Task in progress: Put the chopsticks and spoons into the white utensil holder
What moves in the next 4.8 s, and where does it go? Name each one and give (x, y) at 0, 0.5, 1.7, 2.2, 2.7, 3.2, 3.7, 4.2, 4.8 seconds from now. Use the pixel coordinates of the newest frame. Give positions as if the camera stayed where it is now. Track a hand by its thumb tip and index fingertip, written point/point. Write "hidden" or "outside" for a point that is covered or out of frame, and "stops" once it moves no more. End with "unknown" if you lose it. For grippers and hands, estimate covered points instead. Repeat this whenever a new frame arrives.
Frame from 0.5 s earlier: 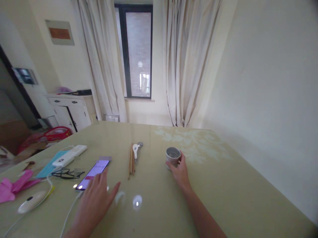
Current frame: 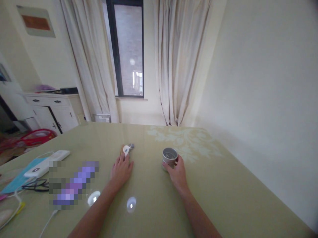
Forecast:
white utensil holder: (169, 159) (164, 162) (141, 151) (140, 151) (139, 150) (168, 164) (174, 167) stops
white ceramic spoon: (126, 151) (126, 151) (126, 151) (126, 151) (126, 151) (126, 151) (129, 148) (130, 149) (157, 161)
long metal spoon: (131, 147) (131, 147) (131, 147) (131, 147) (131, 147) (131, 147) (134, 147) (134, 147) (161, 160)
left hand: (130, 161)/(129, 155) (129, 163)/(131, 156) (124, 159)/(126, 151) (126, 158)/(128, 151) (141, 153)/(132, 143) (171, 175)/(168, 161) (132, 154)/(126, 144) (127, 154)/(126, 153) (152, 169)/(153, 164)
right hand: (164, 162)/(173, 154) (160, 167)/(166, 157) (138, 156)/(144, 146) (166, 171)/(167, 162) (167, 167)/(167, 160) (165, 173)/(169, 157) (172, 173)/(174, 161) stops

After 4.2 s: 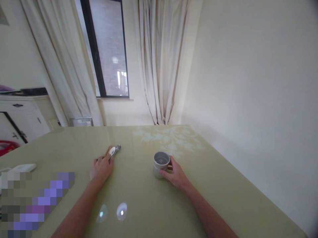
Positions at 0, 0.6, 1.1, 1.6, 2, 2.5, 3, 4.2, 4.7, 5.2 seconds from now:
white utensil holder: (161, 165) (162, 164) (159, 170) (158, 173) (158, 173) (155, 174) stops
white ceramic spoon: (112, 153) (141, 161) (138, 163) stops
long metal spoon: (117, 149) (147, 159) (142, 168) stops
wooden chopstick: hidden hidden hidden (127, 180) (125, 180) (145, 158) (162, 145) (155, 155) (159, 152) (163, 150)
wooden chopstick: hidden hidden hidden hidden hidden hidden (130, 173) (132, 151) (160, 148) (170, 145)
left hand: (111, 159)/(110, 157) (138, 170)/(140, 165) (134, 168)/(133, 167) (128, 173)/(129, 173) (125, 173)/(124, 177) (143, 164)/(142, 165) (125, 164)/(126, 166) (130, 161)/(130, 159) (151, 168)/(153, 160) (160, 153)/(161, 152)
right hand: (159, 171)/(162, 159) (159, 170)/(162, 158) (156, 178)/(158, 162) (156, 183)/(157, 164) (164, 181)/(157, 162) (162, 160)/(161, 150) (164, 131)/(165, 131) (154, 151)/(153, 149) (153, 149)/(154, 149) (168, 139)/(167, 134)

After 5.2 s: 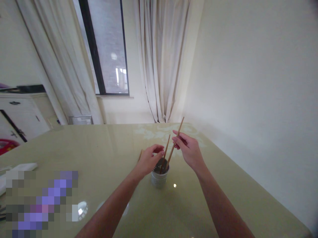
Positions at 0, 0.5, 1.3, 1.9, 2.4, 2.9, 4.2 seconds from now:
wooden chopstick: (166, 148) (169, 150) (161, 148) (164, 149) (167, 148) (161, 151) (160, 152)
wooden chopstick: (175, 143) (172, 144) (157, 150) (160, 152) (162, 152) (157, 152) (157, 152)
wooden chopstick: hidden hidden hidden hidden (135, 174) (135, 174) (164, 151)
left hand: (163, 151)/(164, 150) (171, 154)/(170, 151) (159, 150)/(158, 150) (133, 165)/(132, 164) (134, 170)/(135, 173) (132, 172)/(133, 174) (135, 171)/(133, 173)
right hand: (173, 137)/(171, 132) (172, 140)/(169, 133) (158, 151)/(155, 150) (160, 154)/(160, 153) (159, 151)/(161, 152) (156, 150)/(160, 149) (163, 146)/(160, 145)

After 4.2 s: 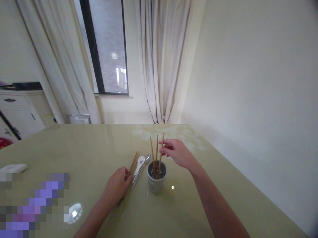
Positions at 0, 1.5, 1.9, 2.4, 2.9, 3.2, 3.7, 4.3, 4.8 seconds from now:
wooden chopstick: (129, 175) (145, 163) (174, 139) (163, 153) (161, 155) (161, 156) hidden hidden hidden
wooden chopstick: hidden hidden hidden (131, 174) (128, 178) (129, 173) (145, 157) (173, 140) (165, 152)
left hand: (130, 175)/(129, 177) (140, 175)/(141, 173) (130, 169)/(130, 169) (130, 174)/(129, 177) (129, 171)/(130, 176) (127, 169)/(129, 173) (138, 168)/(138, 169) (129, 169)/(126, 177) (128, 173)/(127, 179)
right hand: (160, 150)/(157, 148) (146, 155)/(146, 160) (182, 129)/(181, 131) (164, 144)/(164, 147) (162, 148)/(162, 154) (162, 148)/(162, 154) (150, 151)/(149, 150) (181, 129)/(175, 130) (167, 141)/(165, 139)

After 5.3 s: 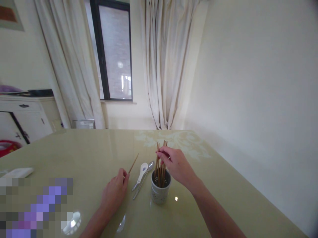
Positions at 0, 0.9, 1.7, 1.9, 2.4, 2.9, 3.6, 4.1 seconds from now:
wooden chopstick: (129, 173) (138, 160) (181, 151) (181, 149) (173, 158) (173, 159) (170, 162) (169, 163)
left hand: (127, 174)/(126, 178) (133, 176)/(132, 170) (143, 177)/(137, 184) (142, 179)/(135, 187) (138, 185)/(134, 188) (137, 184)/(135, 189) (138, 185)/(135, 189) (139, 184)/(137, 188)
right hand: (158, 153)/(157, 159) (159, 149)/(156, 150) (185, 134)/(183, 140) (186, 133)/(184, 138) (178, 144)/(178, 151) (178, 145)/(179, 151) (173, 149)/(175, 156) (169, 153)/(173, 161)

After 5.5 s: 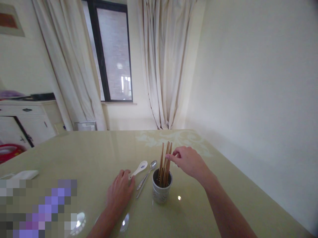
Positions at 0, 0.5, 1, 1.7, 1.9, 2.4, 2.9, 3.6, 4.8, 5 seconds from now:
short metal spoon: (148, 173) (149, 172) (158, 169) (170, 173) stops
long metal spoon: (146, 178) (146, 178) (146, 178) (146, 178) (146, 176) (146, 159) (171, 153) (159, 167) (156, 165) (156, 165)
left hand: (131, 176)/(132, 177) (140, 182)/(141, 187) (153, 183)/(150, 187) (140, 186)/(140, 190) (138, 186)/(139, 190) (143, 172)/(142, 175) (136, 168)/(138, 168) (133, 175)/(135, 175) (135, 173)/(136, 181) (132, 168)/(133, 176)
right hand: (167, 154)/(174, 161) (168, 150)/(172, 153) (160, 157)/(156, 153) (171, 164)/(169, 162) (170, 166)/(171, 165) (163, 158)/(163, 148) (182, 139)/(180, 137) (163, 158)/(162, 161) (163, 157)/(161, 159) (164, 155)/(162, 157)

